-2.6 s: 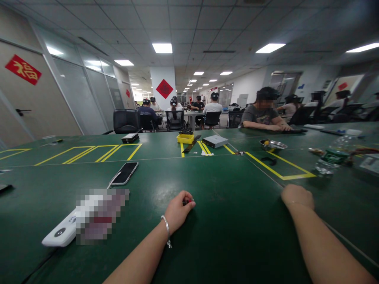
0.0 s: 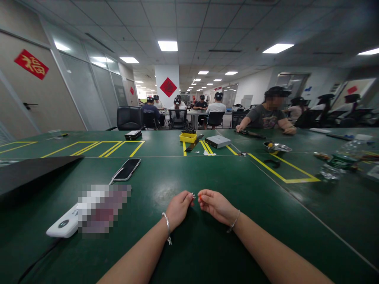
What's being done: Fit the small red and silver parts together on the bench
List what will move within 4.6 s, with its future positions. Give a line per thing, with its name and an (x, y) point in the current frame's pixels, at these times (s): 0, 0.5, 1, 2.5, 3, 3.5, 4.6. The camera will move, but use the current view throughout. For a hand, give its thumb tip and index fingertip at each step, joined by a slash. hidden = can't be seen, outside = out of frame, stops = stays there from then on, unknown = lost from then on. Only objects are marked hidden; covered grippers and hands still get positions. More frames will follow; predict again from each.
small red plastic part: (200, 197) (204, 194) (201, 197) (279, 179) (289, 185) (311, 200) (311, 200)
small black and silver part: (193, 196) (191, 201) (193, 198) (277, 180) (295, 189) (323, 205) hidden
left hand: (191, 195)/(193, 204) (193, 205)/(193, 201) (194, 204)/(195, 199) (193, 205)/(193, 198) (192, 207)/(194, 201) (194, 204)/(195, 193) (195, 211)/(198, 201)
right hand: (202, 197)/(200, 197) (205, 190)/(202, 197) (204, 196)/(200, 194) (278, 180)/(277, 178) unknown

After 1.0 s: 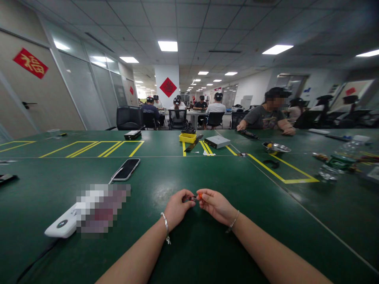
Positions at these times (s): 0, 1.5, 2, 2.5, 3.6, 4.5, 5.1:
small red plastic part: (200, 196) (277, 179) (287, 185) (309, 200) stops
small black and silver part: (192, 198) (276, 180) (293, 190) (321, 205) hidden hidden hidden
left hand: (193, 204)/(194, 199) (192, 205)/(193, 198) (191, 206)/(193, 201) (193, 204)/(194, 193) (195, 211)/(197, 201) (197, 202)/(198, 206) (196, 200)/(197, 203)
right hand: (203, 196)/(199, 194) (277, 180)/(276, 179) unknown

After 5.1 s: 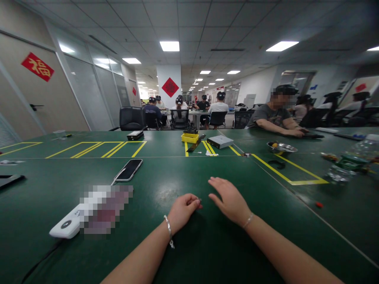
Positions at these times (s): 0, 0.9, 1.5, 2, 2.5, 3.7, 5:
small red plastic part: (319, 204) (240, 193) (207, 188) (198, 197) (200, 200) (195, 201) (226, 182)
small black and silver part: hidden (198, 201) (192, 200) (193, 200) (190, 200) (193, 200) (225, 184)
left hand: (199, 201)/(200, 205) (198, 200)/(200, 203) (197, 203)/(195, 198) (194, 195)/(195, 199) (194, 204)/(193, 199) (196, 202)/(194, 201) (192, 198)/(190, 191)

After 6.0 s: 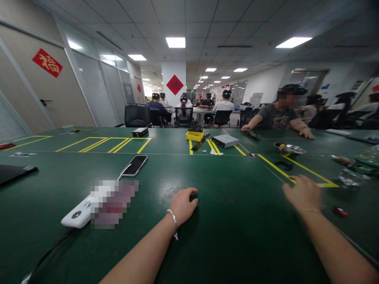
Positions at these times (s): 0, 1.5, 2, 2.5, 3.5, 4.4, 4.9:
small red plastic part: (339, 210) (339, 210) (339, 210) (339, 210) (285, 184) (212, 194) (207, 197)
small black and silver part: (342, 213) hidden (270, 176) (204, 200) hidden (200, 197) (200, 197)
left hand: (196, 200)/(198, 192) (202, 209)/(205, 200) (202, 207)/(204, 201) (205, 200)/(208, 206) (196, 188)/(200, 194) (197, 191)/(200, 194) (202, 201)/(199, 196)

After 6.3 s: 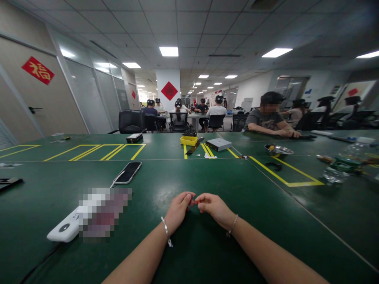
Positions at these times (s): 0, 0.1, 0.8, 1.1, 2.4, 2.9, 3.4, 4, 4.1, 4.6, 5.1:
small red plastic part: (196, 201) (197, 201) (196, 199) (195, 201) (209, 190) (233, 184) (254, 179) stops
small black and silver part: (192, 198) (192, 198) (192, 200) (191, 202) (206, 192) (262, 199) (314, 206) hidden hidden hidden (242, 186)
left hand: (191, 196)/(196, 196) (193, 199)/(195, 196) (195, 204)/(194, 201) (196, 203)/(194, 203) (197, 207)/(196, 199) (195, 213)/(196, 204) (196, 213)/(196, 201) (196, 215)/(198, 201) (196, 215)/(199, 202) (196, 215)/(198, 204) (197, 212)/(199, 203)
right hand: (197, 207)/(196, 203) (197, 203)/(197, 204) (197, 198)/(198, 199) (195, 198)/(195, 202) (211, 188)/(211, 188) (317, 203)/(316, 204) (241, 184)/(238, 180) (286, 189)/(281, 184) (299, 195)/(294, 191) (298, 196)/(296, 197) (242, 187)/(239, 186)

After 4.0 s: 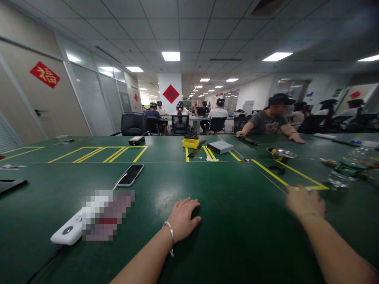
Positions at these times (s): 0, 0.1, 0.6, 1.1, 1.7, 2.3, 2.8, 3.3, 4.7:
small red plastic part: (257, 183) (257, 183) (257, 183) (257, 183) (257, 183) (255, 185) (242, 187) (219, 191) (202, 200)
small black and silver part: hidden hidden hidden (245, 190) hidden hidden hidden (193, 206) (194, 201)
left hand: (199, 219)/(201, 205) (199, 219)/(201, 206) (198, 219)/(201, 208) (200, 216)/(201, 207) (195, 201)/(198, 207) (195, 201)/(198, 209) (197, 204)/(199, 209) (199, 211)/(198, 203) (194, 205)/(197, 204)
right hand: (290, 194)/(285, 188) (303, 200)/(298, 196) (303, 201)/(300, 201) (244, 191)/(241, 190) (229, 190)/(226, 178) (258, 189)/(255, 184) (242, 188)/(242, 189) (222, 195)/(219, 194) (205, 200)/(202, 201)

